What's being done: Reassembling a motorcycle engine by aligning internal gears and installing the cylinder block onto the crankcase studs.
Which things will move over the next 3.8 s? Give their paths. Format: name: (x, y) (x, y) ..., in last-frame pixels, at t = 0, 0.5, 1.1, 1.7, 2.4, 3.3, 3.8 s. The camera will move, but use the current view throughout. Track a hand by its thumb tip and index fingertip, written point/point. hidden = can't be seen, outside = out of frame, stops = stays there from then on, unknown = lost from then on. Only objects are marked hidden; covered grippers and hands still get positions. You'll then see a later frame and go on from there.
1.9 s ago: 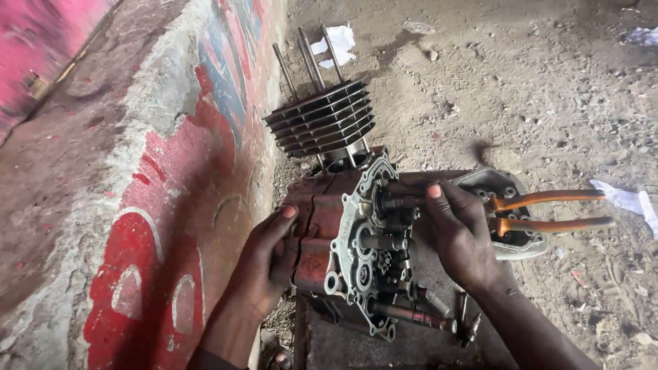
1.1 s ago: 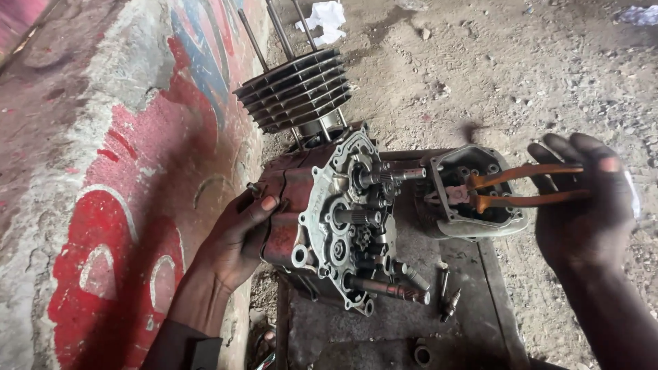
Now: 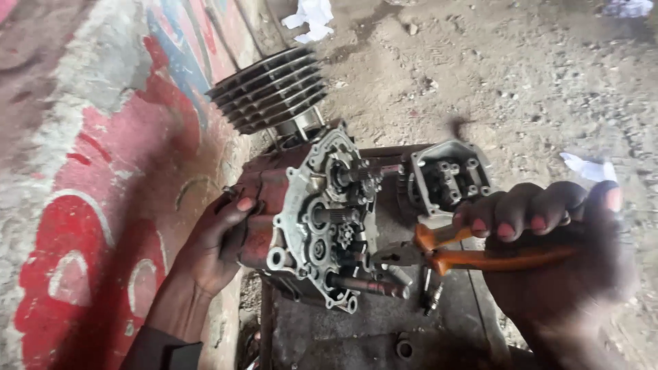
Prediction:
engine crankcase with finned cylinder block: (296, 195) (294, 196) (291, 194) (289, 195) (285, 190) stops
orange-handled pliers: (468, 248) (494, 231) (495, 219) (455, 237) (533, 195) (445, 226) (445, 227)
left hand: (251, 204)/(257, 197) (248, 207)/(263, 193) (246, 204)/(259, 193) (244, 205)/(258, 190) (235, 203)/(247, 190) (235, 200)/(240, 197) (232, 201)/(241, 193)
right hand: (612, 191)/(541, 232) (650, 200)/(588, 209) (558, 194)/(559, 212) (597, 161)/(537, 219) (618, 188)/(604, 169) (522, 165)/(488, 175) (492, 197)/(493, 202)

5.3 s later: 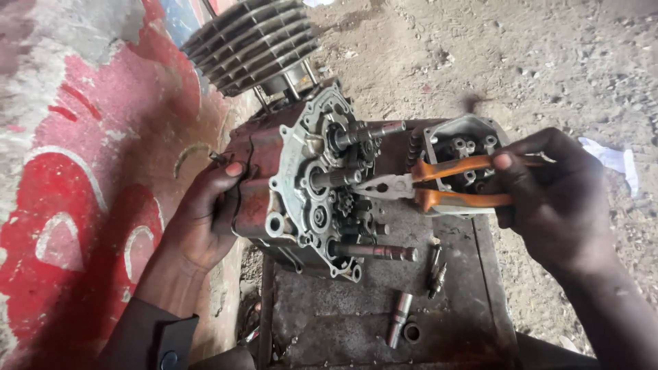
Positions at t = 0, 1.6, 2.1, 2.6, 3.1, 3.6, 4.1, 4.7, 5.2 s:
orange-handled pliers: (447, 184) (403, 266) (473, 240) (402, 248) (437, 246) (422, 231) (437, 250) (393, 251) (468, 242)
left hand: (240, 169)/(257, 155) (231, 168)/(243, 158) (235, 170)/(246, 158) (233, 167)/(239, 160) (225, 165)/(237, 154) (231, 167)/(236, 162) (235, 169)/(240, 163) (237, 169)/(247, 155) (230, 166)/(235, 166)
right hand: (495, 159)/(507, 166) (400, 306)/(394, 278) (430, 264)/(427, 253) (399, 291)/(395, 272) (405, 279)/(403, 266) (403, 276)/(396, 249) (396, 283)/(390, 260) (396, 291)/(397, 258) (409, 275)/(411, 258)

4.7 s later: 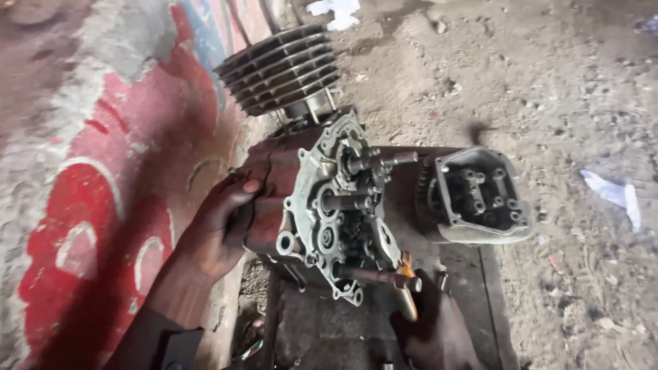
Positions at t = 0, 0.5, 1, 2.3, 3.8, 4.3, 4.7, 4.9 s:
engine crankcase with finned cylinder block: (305, 183) (300, 185) (302, 184) (303, 179) (295, 175) (299, 178) (288, 176) (283, 172)
orange-handled pliers: (403, 275) (479, 271) (409, 262) (454, 267) (421, 246) (460, 221) (451, 210) (461, 212)
left hand: (258, 188)/(268, 175) (251, 185)/(256, 185) (254, 184)/(265, 176) (252, 185)/(264, 178) (245, 182)/(258, 176) (248, 186)/(268, 164) (236, 180)/(255, 168) (232, 179)/(241, 173)
right hand: (405, 316)/(406, 283) (420, 301)/(422, 283) (405, 301)/(404, 265) (420, 294)/(416, 275) (425, 300)/(424, 259) (512, 190)/(493, 207) (545, 169)/(514, 182) (584, 165)/(529, 169)

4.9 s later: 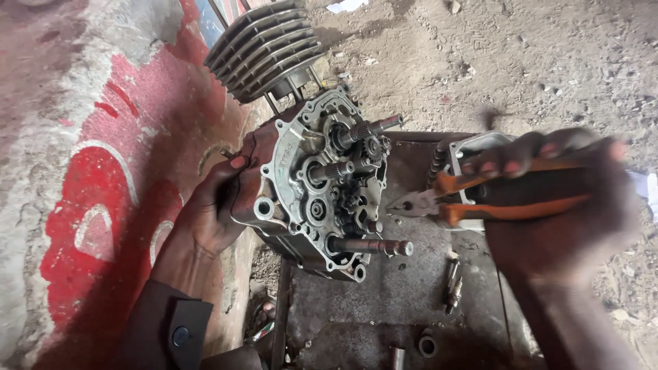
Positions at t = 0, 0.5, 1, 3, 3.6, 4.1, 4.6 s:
orange-handled pliers: (478, 195) (527, 194) hidden (574, 163) (542, 173) (497, 187) (563, 163)
left hand: (242, 162)/(251, 157) (241, 163)/(254, 156) (239, 164)/(258, 152) (243, 162)/(269, 145) (243, 158)/(244, 164) (241, 156)/(243, 164) (238, 163)/(263, 147)
right hand: (615, 145)/(553, 150) (565, 210)/(578, 162) unknown

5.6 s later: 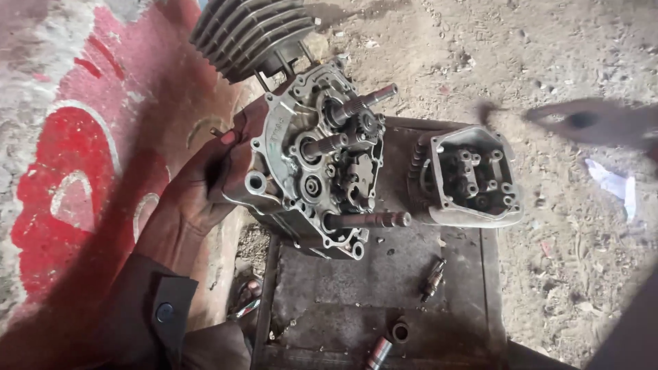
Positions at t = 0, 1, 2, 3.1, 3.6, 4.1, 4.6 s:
engine crankcase with finned cylinder block: (291, 132) (307, 142) (315, 145) (307, 142) (294, 140) stops
orange-handled pliers: (617, 123) (574, 176) (480, 180) (399, 248) (389, 258) stops
left hand: (236, 136)/(248, 132) (257, 145)/(270, 141) (268, 151)/(278, 137) (251, 138)/(283, 137) (245, 145)/(254, 147) (250, 147)/(266, 147) (249, 144)/(266, 144)
right hand: (581, 144)/(594, 129) outside/(653, 178) (533, 169)/(542, 170) (402, 278)/(412, 261) (410, 246)/(403, 241) (419, 226)/(374, 170) (372, 215)/(370, 177)

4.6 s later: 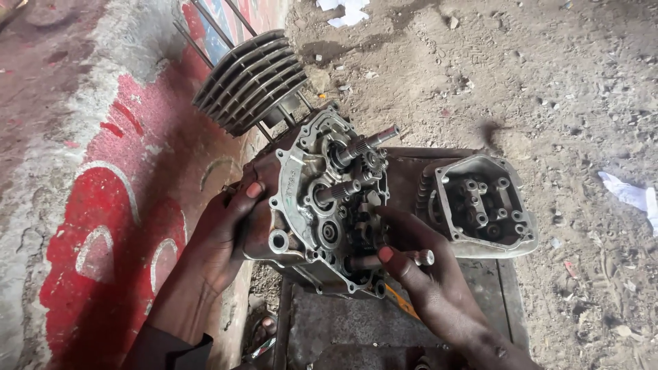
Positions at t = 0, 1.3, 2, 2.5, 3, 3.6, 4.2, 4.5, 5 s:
engine crankcase with finned cylinder block: (300, 183) (343, 186) (349, 191) (355, 198) (370, 204) (372, 205) (403, 225) (437, 225) (437, 225)
orange-handled pliers: (399, 296) (399, 296) (397, 285) (413, 300) (420, 303) (420, 303) (420, 303) (420, 303) hidden
finned metal cylinder head: (479, 207) (479, 207) (479, 207) (479, 207) (479, 207) (483, 200) (559, 270) (533, 305) (433, 272)
left hand: (259, 188)/(275, 184) (322, 209)/(309, 143) (310, 183)/(302, 134) (330, 217)/(322, 143) (343, 229)/(334, 149) (348, 228)/(318, 135) (362, 193)/(348, 153) outside/(438, 171) (344, 368)/(350, 150)
right hand: (382, 252)/(378, 212) (328, 315)/(333, 282) (405, 317)/(392, 269) (412, 332)/(416, 291) (514, 239)/(497, 238) (442, 222)/(461, 239) (655, 236)/(627, 266) outside/(612, 252) outside/(530, 188)

